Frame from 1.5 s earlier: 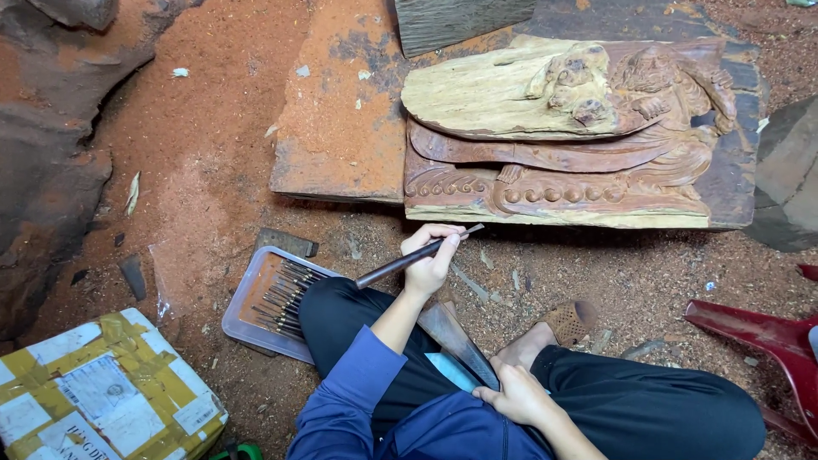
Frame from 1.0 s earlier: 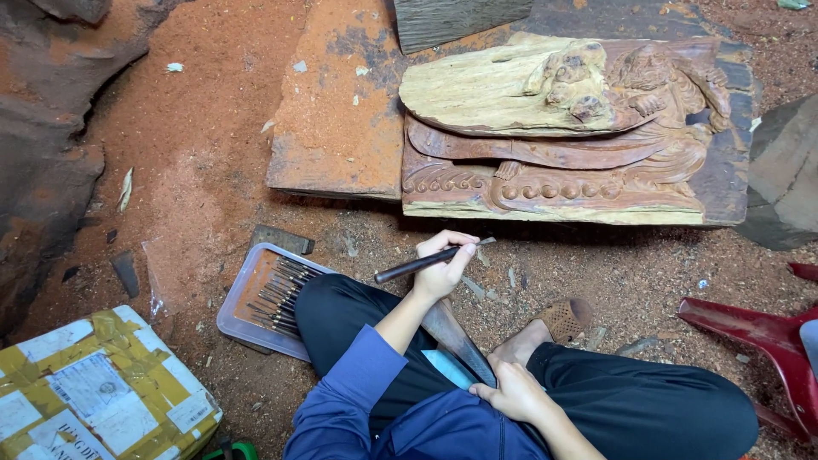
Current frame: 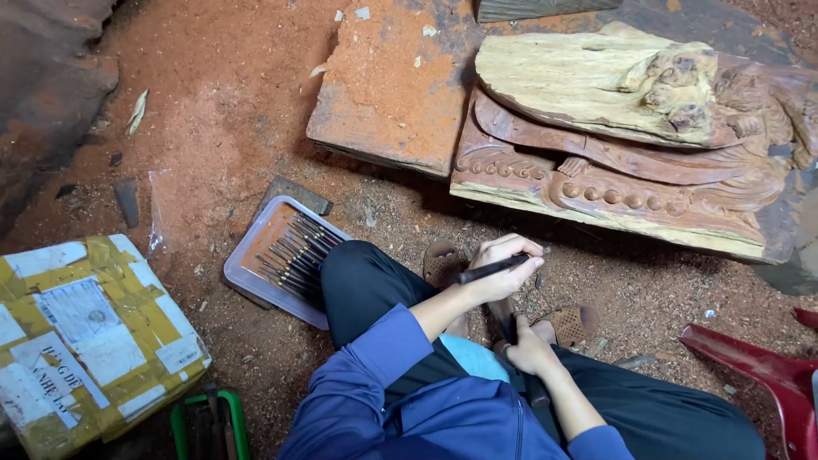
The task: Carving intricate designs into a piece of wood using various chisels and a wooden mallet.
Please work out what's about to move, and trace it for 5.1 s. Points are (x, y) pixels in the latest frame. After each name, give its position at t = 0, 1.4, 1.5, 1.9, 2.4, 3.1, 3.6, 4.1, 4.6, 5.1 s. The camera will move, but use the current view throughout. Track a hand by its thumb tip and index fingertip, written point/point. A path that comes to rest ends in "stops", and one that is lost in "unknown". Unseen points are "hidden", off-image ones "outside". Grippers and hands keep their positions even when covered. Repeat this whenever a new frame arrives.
dark-handled carving chisel: (501, 266) (479, 264) (476, 260) (492, 274) (501, 273) (483, 256) (496, 244) (609, 316) (680, 298) (566, 153)
wooden club mallet: (516, 342) (517, 348) (517, 348) (517, 348) (517, 348) (551, 316) (551, 323) (546, 359) (573, 361) (619, 360)
left hand: (537, 258)/(538, 255) (519, 252)/(520, 251) (519, 249)/(520, 247) (532, 254)/(535, 259) (542, 262)/(542, 268) (514, 236)/(521, 245) (518, 239)/(508, 249) (604, 320)/(620, 308) (699, 311)/(707, 319) (581, 155)/(585, 141)
right hand: (507, 348)/(517, 318) (441, 353)/(428, 346) (456, 355)/(444, 347) (620, 367)/(626, 359) (601, 360)/(604, 349) (546, 328)/(561, 304) (546, 343)/(566, 310) (551, 370)/(534, 352) (571, 369)/(568, 360) (590, 367)/(590, 359)

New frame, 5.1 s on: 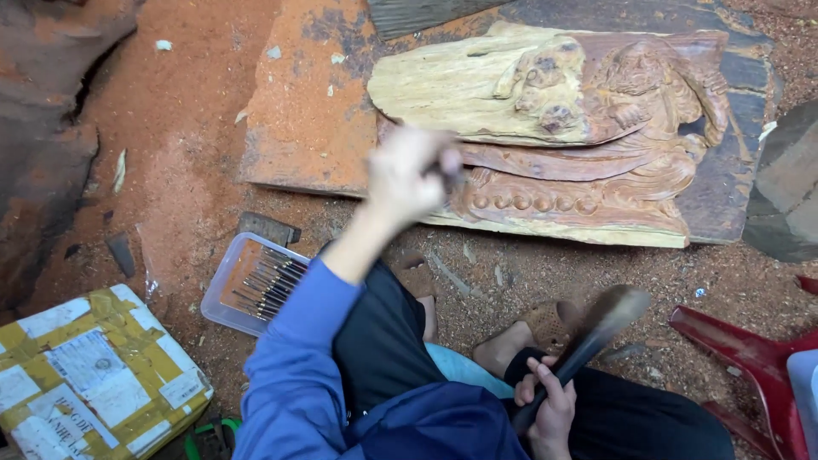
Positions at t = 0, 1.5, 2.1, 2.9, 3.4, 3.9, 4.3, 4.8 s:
dark-handled carving chisel: (437, 170) (360, 79) (354, 86) (351, 94) (311, 180) (310, 300) (513, 418) (547, 338)
wooden club mallet: (579, 355) (770, 237) (727, 269) (666, 296) (673, 313) (571, 351) (520, 341) (510, 390)
carved wooden relief slab: (543, 133) (540, 142) (508, 153) (490, 164) stops
left hand: (453, 169)/(452, 155) (386, 88)/(374, 72) (403, 113)/(375, 84) (382, 137)/(356, 65) (346, 195)/(323, 147) (323, 276)/(326, 272) (531, 447)/(515, 409) (578, 415)/(563, 363)
right hand: (543, 368)/(544, 359) (658, 250)/(685, 242) (613, 275)/(633, 271) (572, 310)/(589, 302) (591, 339)/(607, 320) (523, 369)/(532, 360) (498, 358)/(498, 354) (518, 374)/(522, 366)

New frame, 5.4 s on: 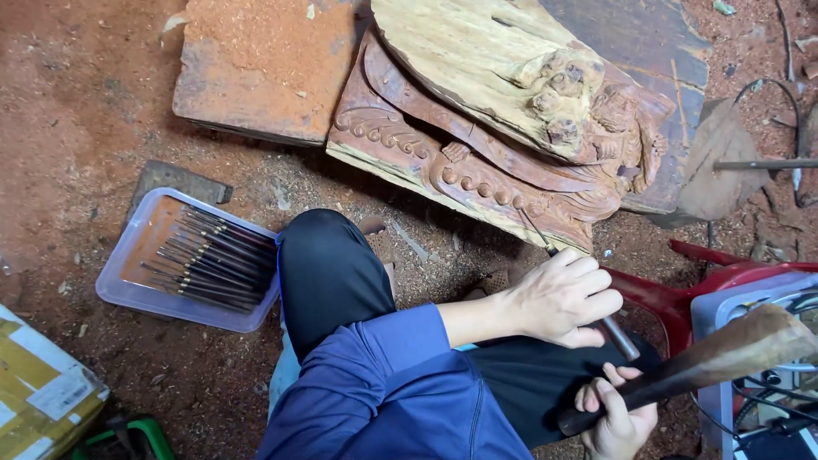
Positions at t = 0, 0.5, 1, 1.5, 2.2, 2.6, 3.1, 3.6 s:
dark-handled carving chisel: (582, 287) (597, 276) (582, 278) (562, 285) (575, 303) (580, 315) (580, 320) (548, 408)
wooden club mallet: (690, 371) (689, 370) (667, 358) (638, 362) (670, 400) (644, 401) (550, 341) (578, 354)
left hand: (608, 332)/(601, 301) (638, 282)/(617, 275) (615, 289)/(596, 283) (598, 304)/(575, 301) (632, 335)/(589, 322) (616, 309)/(582, 307) (617, 319)/(573, 317) (569, 415)/(561, 402)
right hand: (600, 381)/(615, 369) (615, 386)/(639, 376) (606, 382)/(625, 372) (589, 382)/(612, 363) (582, 385)/(596, 377) (571, 383)/(590, 378) (539, 371)/(561, 355) (570, 389)/(600, 384)

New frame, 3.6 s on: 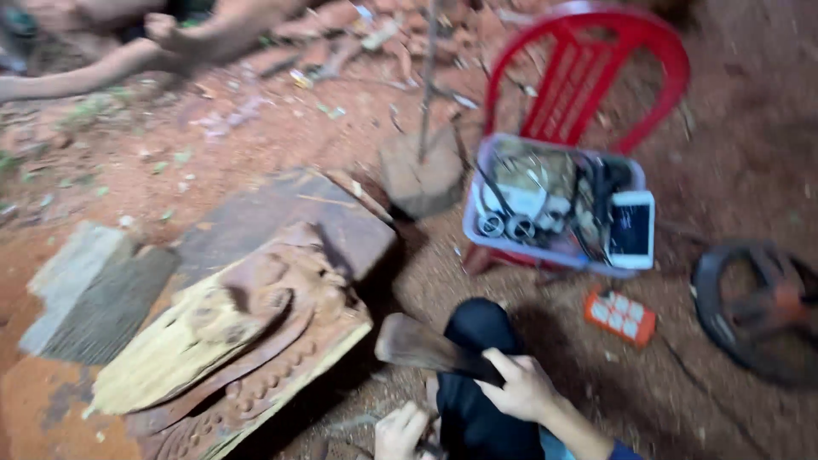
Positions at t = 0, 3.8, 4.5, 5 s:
dark-handled carving chisel: (422, 445) (383, 408) (340, 279) (343, 283)
wooden club mallet: (450, 358) (478, 311) (473, 270) (441, 247)
left hand: (434, 430)/(432, 424) (400, 406)/(390, 383) (368, 265)/(353, 259) (368, 270)/(358, 264)
right hand: (478, 382)/(484, 354) (488, 374)/(474, 370) (454, 308)/(453, 305) (439, 300)/(445, 299)

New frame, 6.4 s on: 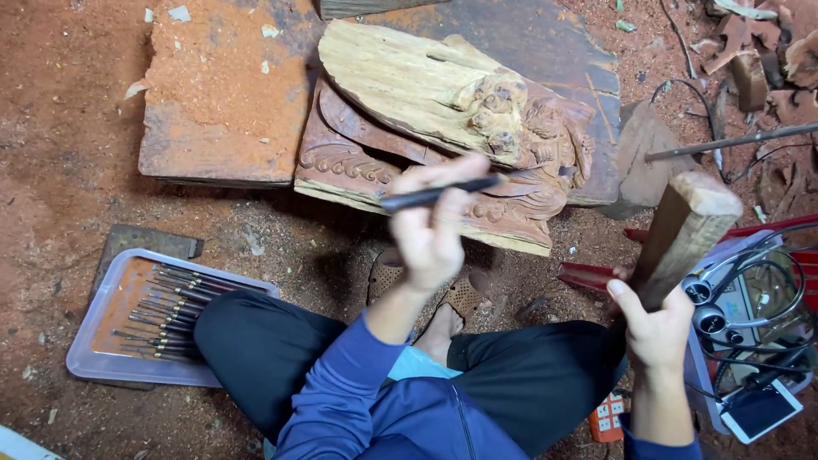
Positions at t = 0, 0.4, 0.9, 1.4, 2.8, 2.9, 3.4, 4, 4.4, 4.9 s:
dark-handled carving chisel: (447, 190) (450, 180) hidden hidden hidden hidden hidden (416, 224) (502, 261) (617, 312)
wooden club mallet: (665, 262) (603, 240) (531, 160) (522, 143) (498, 148) (502, 149) (509, 153) (585, 213) (647, 347) (644, 331)
left hand: (458, 191)/(453, 173) (439, 175)/(432, 172) (443, 174)/(434, 157) (446, 178)/(438, 166) (399, 213)/(391, 216) (399, 214)/(390, 217) (443, 176)/(432, 186) (397, 222)/(387, 208) (465, 328)/(455, 318) (631, 323)/(617, 310)
right hand: (615, 283)/(621, 275) (585, 275)/(611, 251) (480, 163)/(448, 114) (444, 149)/(420, 111) (437, 154)/(431, 124) (442, 155)/(435, 125) (445, 162)/(452, 146) (581, 247)/(594, 178) (620, 358)/(625, 357) (633, 355)/(613, 325)

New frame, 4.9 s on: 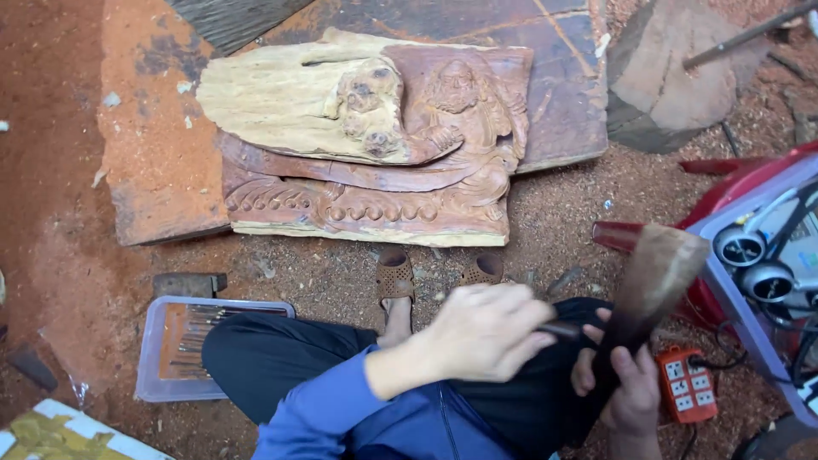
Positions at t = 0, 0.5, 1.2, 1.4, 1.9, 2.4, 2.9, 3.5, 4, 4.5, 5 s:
dark-handled carving chisel: (537, 325) (620, 219) (559, 182) (553, 182) (547, 194) (549, 191) (548, 193) (558, 195) (546, 193) (554, 188) (562, 186)
wooden club mallet: (639, 319) (704, 300) (700, 289) (702, 288) (703, 296) (706, 303) (699, 289) (684, 277) (703, 289) (685, 262) (683, 260)
left hand: (550, 339)/(543, 320) (683, 244)/(679, 225) (613, 224)/(616, 194) (602, 225)/(606, 197) (595, 251)/(593, 219) (604, 234)/(599, 213) (599, 238)/(595, 214) (605, 219)/(604, 213) (599, 219)/(598, 215) (609, 206)/(603, 209) (619, 208)/(612, 202)
right hand: (619, 354)/(604, 313) (655, 325)/(668, 296) (625, 321)/(674, 314) (624, 322)/(675, 316) (619, 308)/(677, 307) (617, 307)/(684, 293) (609, 300)/(669, 289) (600, 297)/(658, 284) (604, 291)/(658, 284) (603, 288)/(652, 281) (596, 286)/(654, 274)

